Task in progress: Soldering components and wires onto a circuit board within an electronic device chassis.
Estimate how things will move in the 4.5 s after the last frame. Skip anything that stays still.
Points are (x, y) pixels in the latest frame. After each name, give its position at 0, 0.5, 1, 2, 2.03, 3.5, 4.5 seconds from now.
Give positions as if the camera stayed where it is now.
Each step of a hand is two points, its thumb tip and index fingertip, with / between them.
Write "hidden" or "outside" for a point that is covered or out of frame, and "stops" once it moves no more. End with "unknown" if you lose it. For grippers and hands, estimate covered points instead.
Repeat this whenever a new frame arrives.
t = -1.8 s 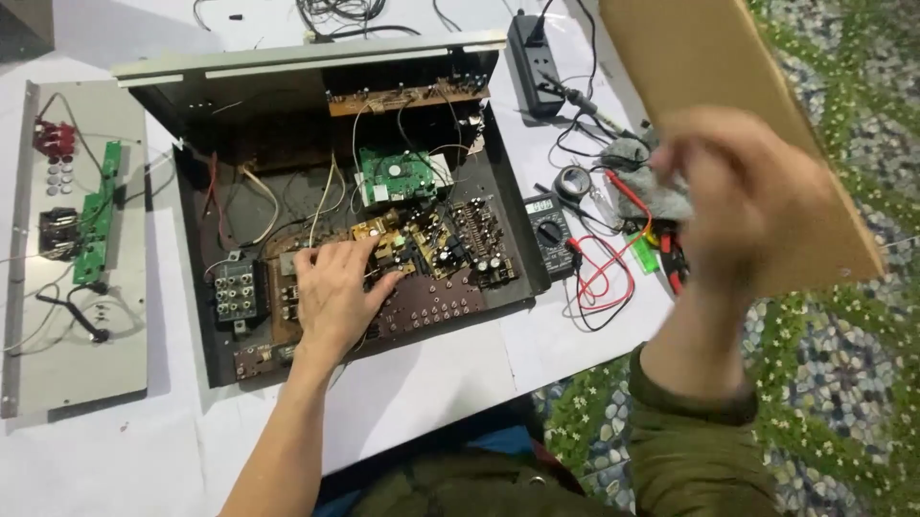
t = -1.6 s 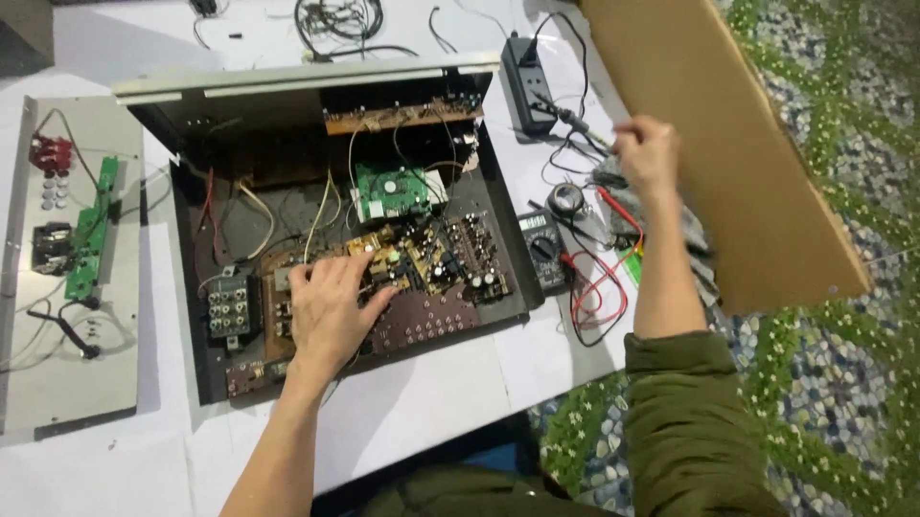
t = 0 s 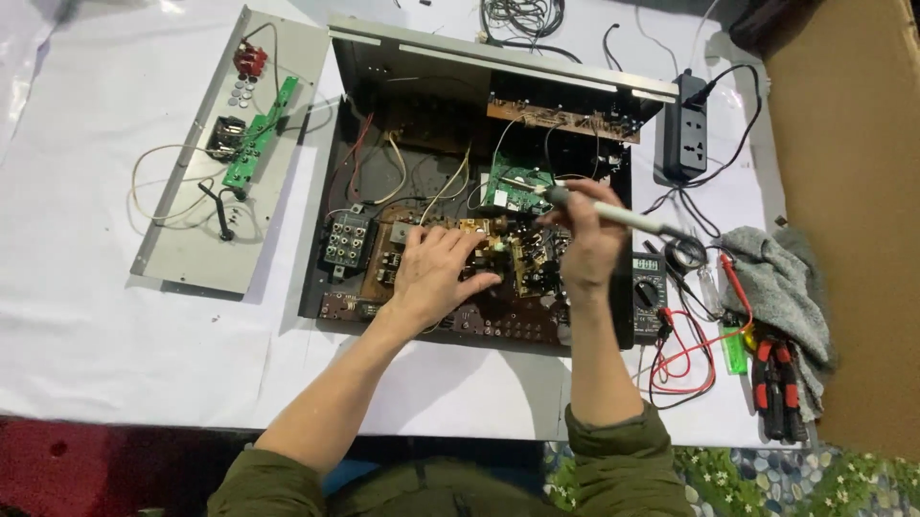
white-handled soldering iron: (592, 207) (606, 213) (569, 209) (575, 208) (576, 209) (566, 213) (563, 212)
left hand: (497, 275)/(484, 235) (474, 185)/(473, 178) (480, 192)/(485, 180) (488, 175)/(491, 175) (488, 174)/(491, 175) (478, 190)/(483, 182) (472, 193)/(479, 186)
right hand: (576, 192)/(573, 185) (596, 196)/(584, 187) (556, 188)/(549, 184) (565, 189)/(557, 187) (565, 189)/(557, 187) (558, 191)/(547, 190) (552, 192)/(542, 187)

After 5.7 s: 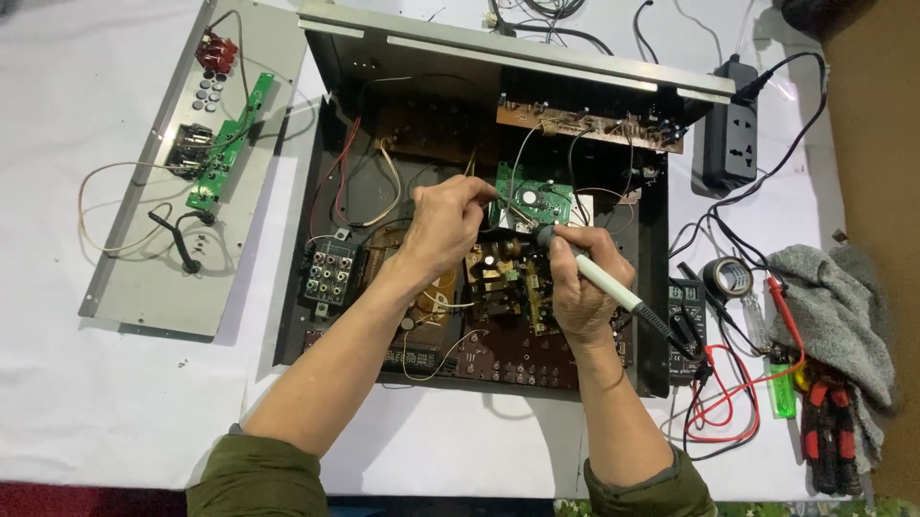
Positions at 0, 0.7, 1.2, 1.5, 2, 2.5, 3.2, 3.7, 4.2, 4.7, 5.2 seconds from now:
thin white wire: (519, 152) (494, 145) stops

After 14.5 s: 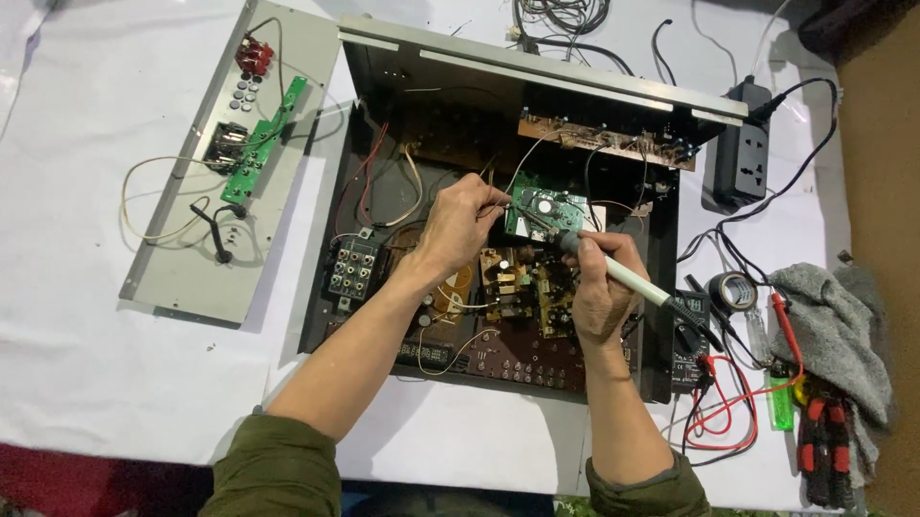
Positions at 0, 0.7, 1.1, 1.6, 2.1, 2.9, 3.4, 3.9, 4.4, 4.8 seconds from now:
left hand: (501, 212)/(508, 204) (501, 212)/(508, 202) (500, 212)/(508, 204) (501, 213)/(510, 203) (502, 214)/(512, 206) (499, 217)/(491, 222) (497, 221)/(492, 219) stops

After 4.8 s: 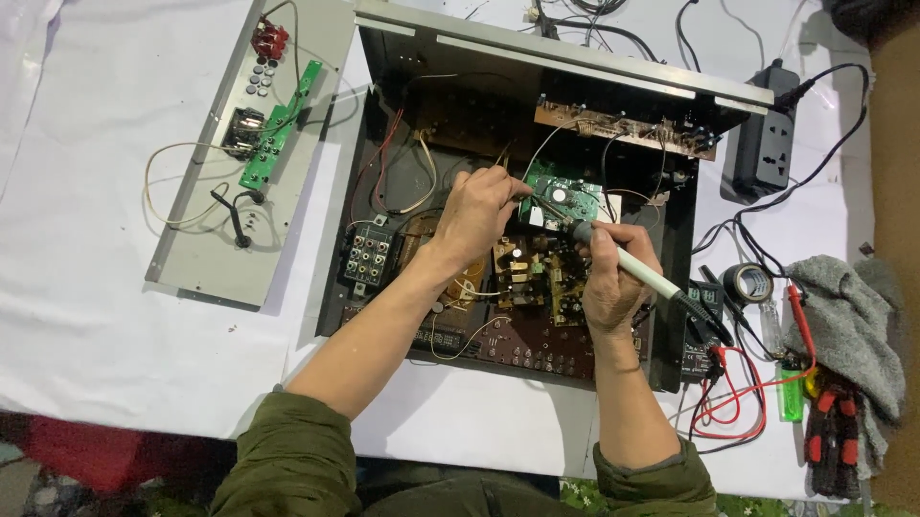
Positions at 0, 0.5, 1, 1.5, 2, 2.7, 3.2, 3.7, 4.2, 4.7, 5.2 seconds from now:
white-handled soldering iron: (611, 250) (612, 251) (613, 251) (611, 250) (594, 258) (588, 262) (582, 263) (578, 264) (568, 269) (560, 270) (547, 275)
right hand: (604, 227)/(593, 224) (607, 227)/(593, 225) (605, 226)/(592, 224) (603, 225)/(591, 224) (587, 233)/(585, 231) (578, 235)/(576, 233) (571, 238)/(571, 233) (566, 240)/(565, 234) (553, 247)/(558, 241) (543, 249)/(549, 243) (533, 251)/(536, 241)

